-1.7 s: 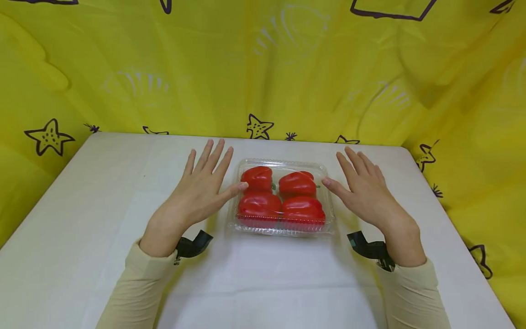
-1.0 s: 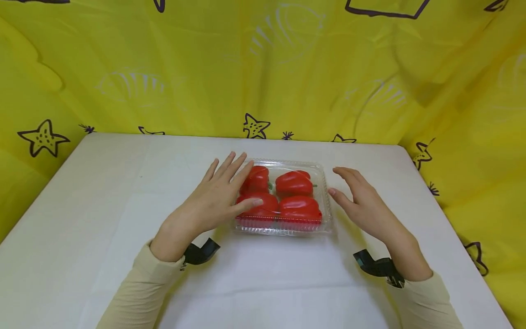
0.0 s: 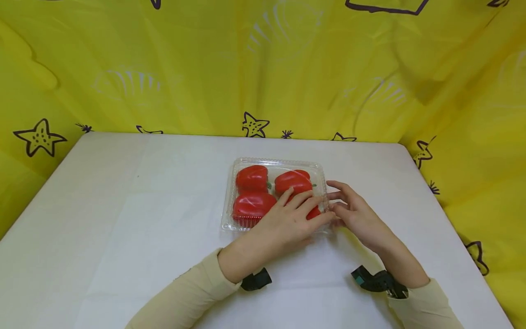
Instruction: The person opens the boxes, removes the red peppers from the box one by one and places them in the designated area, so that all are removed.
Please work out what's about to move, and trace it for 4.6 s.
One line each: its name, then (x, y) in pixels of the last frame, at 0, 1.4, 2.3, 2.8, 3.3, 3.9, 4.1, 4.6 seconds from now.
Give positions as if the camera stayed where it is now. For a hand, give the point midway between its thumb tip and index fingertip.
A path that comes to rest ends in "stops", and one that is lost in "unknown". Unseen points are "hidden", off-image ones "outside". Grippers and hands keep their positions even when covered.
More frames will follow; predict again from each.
left hand: (327, 228) (330, 221) (330, 226) (333, 225) (338, 227) (340, 225) (340, 223) (337, 221)
right hand: (331, 194) (335, 213) stops

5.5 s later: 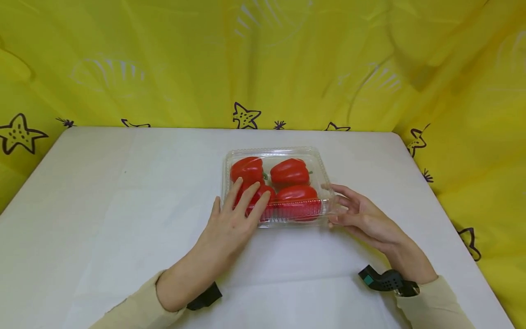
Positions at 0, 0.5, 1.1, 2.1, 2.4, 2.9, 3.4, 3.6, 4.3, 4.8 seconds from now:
left hand: (261, 213) (262, 206) (251, 201) (234, 173) (225, 156) (228, 150) (228, 152) (227, 153) (226, 163) (225, 166)
right hand: (332, 202) (331, 202) (332, 202) (330, 207) (330, 201) (325, 185) (325, 193) (322, 193) stops

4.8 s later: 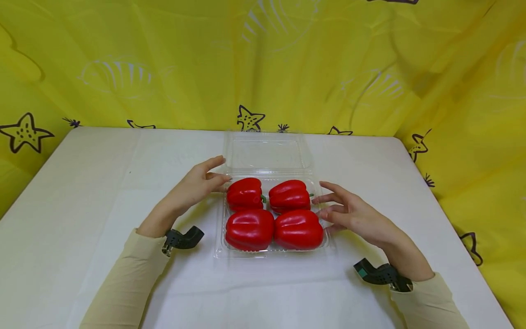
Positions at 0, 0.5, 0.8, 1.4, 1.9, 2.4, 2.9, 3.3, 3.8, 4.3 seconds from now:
clear plastic clamshell box: (273, 196) (272, 195) (267, 194) (264, 192) stops
red bell pepper: (298, 229) (298, 229) (298, 229) (298, 229) (298, 229) (298, 229) (277, 223) (279, 223) (279, 220) (279, 218)
left hand: (230, 167) (226, 165) (234, 176) (248, 207) (246, 209) unknown
right hand: (322, 199) (323, 198) (320, 198) (317, 196) (317, 194) (309, 190) (283, 224) (278, 224) (278, 224) (283, 221)

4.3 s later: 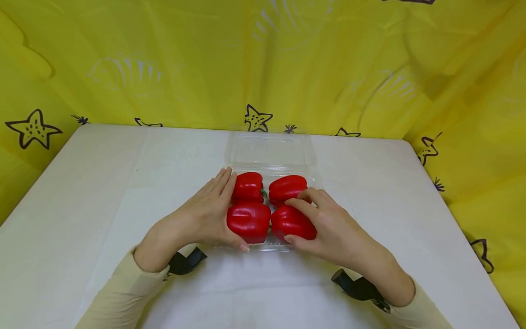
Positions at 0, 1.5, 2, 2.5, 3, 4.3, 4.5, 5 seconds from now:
red bell pepper: (294, 223) (317, 205) (330, 184) (337, 172) (342, 169) (342, 173) stops
right hand: (291, 223) (316, 202) (331, 182) (338, 170) (342, 169) stops

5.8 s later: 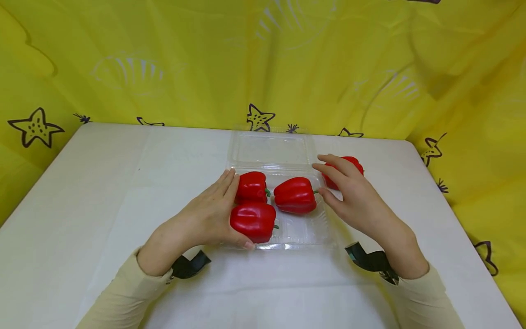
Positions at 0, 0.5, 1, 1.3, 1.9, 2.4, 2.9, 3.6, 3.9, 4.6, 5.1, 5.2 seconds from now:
red bell pepper: (295, 196) (295, 196) (293, 195) (294, 198) (295, 200) (299, 194) (320, 179) (359, 161) (369, 159) (388, 158) (395, 163) (396, 164)
right hand: (321, 180) (301, 196) (295, 201) (293, 201) (297, 203) (299, 197) (321, 180) (359, 163) (370, 159) (390, 154) (399, 162) (401, 163)

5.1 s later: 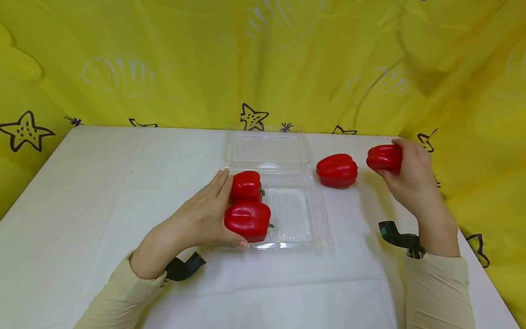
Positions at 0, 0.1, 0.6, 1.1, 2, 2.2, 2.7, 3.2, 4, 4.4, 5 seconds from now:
red bell pepper: (387, 159) (388, 160) (383, 168) (378, 172) stops
right hand: (392, 159) (393, 159) (388, 166) (380, 170) (380, 171) (381, 166) (376, 156) (354, 159) (297, 183) (279, 197) (255, 223)

